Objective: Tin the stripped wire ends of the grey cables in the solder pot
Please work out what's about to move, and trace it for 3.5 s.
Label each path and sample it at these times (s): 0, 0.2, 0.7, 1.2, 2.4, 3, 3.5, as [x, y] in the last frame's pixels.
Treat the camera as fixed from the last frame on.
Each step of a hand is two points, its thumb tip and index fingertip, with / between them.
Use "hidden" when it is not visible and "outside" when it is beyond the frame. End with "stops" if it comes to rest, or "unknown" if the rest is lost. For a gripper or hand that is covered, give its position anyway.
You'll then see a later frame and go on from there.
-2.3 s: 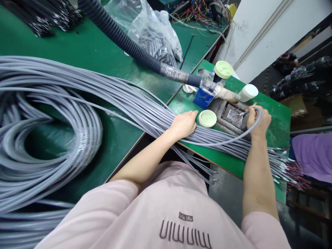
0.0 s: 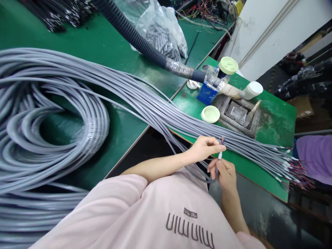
grey cable with stripped wire ends: [218, 163] [218, 163] [218, 163] [218, 162] [218, 161] [219, 161] [225, 159]
left hand: [228, 149]/[220, 152] [227, 148]/[217, 152] [226, 148]/[216, 152] [226, 148]/[219, 147] [222, 139]/[219, 140] [220, 138]/[216, 141] [225, 145]/[218, 145]
right hand: [218, 161]/[210, 167] [217, 162]/[209, 168] [216, 161]/[208, 168] [217, 161]/[209, 167] [216, 159]/[209, 165] [216, 158]/[209, 164] [222, 148]/[219, 145]

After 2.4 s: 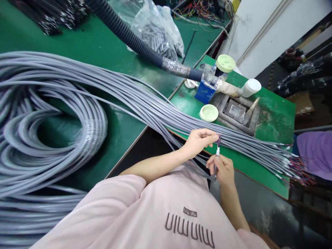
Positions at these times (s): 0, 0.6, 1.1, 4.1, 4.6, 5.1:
grey cable with stripped wire ends: [217, 159] [218, 159] [223, 157] [247, 132] [255, 133] [259, 157]
right hand: [215, 157]/[208, 164] [215, 156]/[208, 163] [221, 146]/[217, 144] [241, 114]/[242, 114] [257, 118]/[256, 119] [247, 197]/[245, 198]

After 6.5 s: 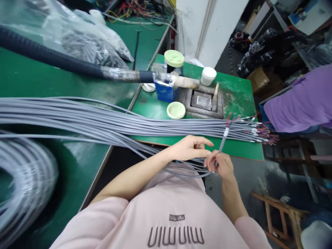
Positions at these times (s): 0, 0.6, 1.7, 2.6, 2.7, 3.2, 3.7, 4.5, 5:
grey cable with stripped wire ends: [220, 149] [202, 149] [198, 151] [195, 151] [198, 149] [199, 142] [201, 119] [205, 114] [220, 113]
left hand: [211, 155]/[212, 149] [202, 139]/[202, 137] [195, 134]/[197, 134] [194, 133]/[195, 134] [195, 133]/[195, 134] [194, 131]/[192, 133] [179, 131]/[182, 126] [179, 133]/[182, 130] [179, 132]/[182, 130]
right hand: [218, 154]/[209, 163] [202, 150]/[196, 159] [199, 152]/[195, 164] [195, 151]/[192, 159] [194, 150]/[194, 146] [198, 132]/[195, 131] [183, 105]/[191, 111] [186, 99]/[192, 104] [210, 98]/[213, 101]

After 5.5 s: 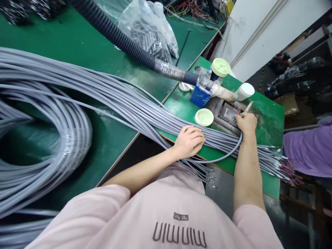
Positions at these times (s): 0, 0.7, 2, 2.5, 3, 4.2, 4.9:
grey cable with stripped wire ends: [242, 134] [242, 134] [222, 158] [219, 157] [217, 160] [208, 161] [206, 151]
left hand: [203, 142]/[206, 141] [203, 142]/[206, 141] [221, 143]/[220, 143] [217, 144]/[226, 145] [223, 154]/[224, 152] [217, 155]/[212, 154] [209, 139]/[210, 139]
right hand: [237, 116]/[238, 120] [236, 116]/[238, 119] [221, 142]/[219, 148] [217, 150]/[214, 157] [221, 145]/[221, 142] unknown

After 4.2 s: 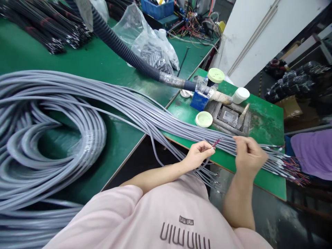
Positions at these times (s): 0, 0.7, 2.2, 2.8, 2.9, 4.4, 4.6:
grey cable with stripped wire ends: [208, 158] [206, 147] [228, 107] [226, 106] [230, 106] [254, 128] [226, 151]
left hand: [216, 151]/[212, 152] [207, 136]/[209, 137] [163, 146]/[170, 135] [179, 119]/[180, 117] [179, 119]/[180, 117] [193, 128]/[194, 128] [212, 138]/[215, 152]

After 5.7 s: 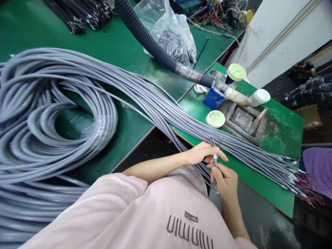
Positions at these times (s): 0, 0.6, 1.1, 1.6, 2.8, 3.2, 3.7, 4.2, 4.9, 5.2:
grey cable with stripped wire ends: [216, 167] [215, 168] [220, 164] [221, 164] [223, 162] stops
left hand: [221, 149]/[227, 162] [222, 151]/[227, 162] [223, 156]/[223, 154] [223, 153]/[221, 152] [224, 139]/[219, 144] [225, 139]/[220, 144] [225, 140]/[221, 144] [222, 139]/[222, 144] [223, 139]/[222, 141] [225, 139]/[223, 140]
right hand: [213, 168]/[207, 169] [211, 168]/[206, 171] [219, 166]/[212, 168] [223, 165]/[215, 170] [226, 163]/[219, 174] stops

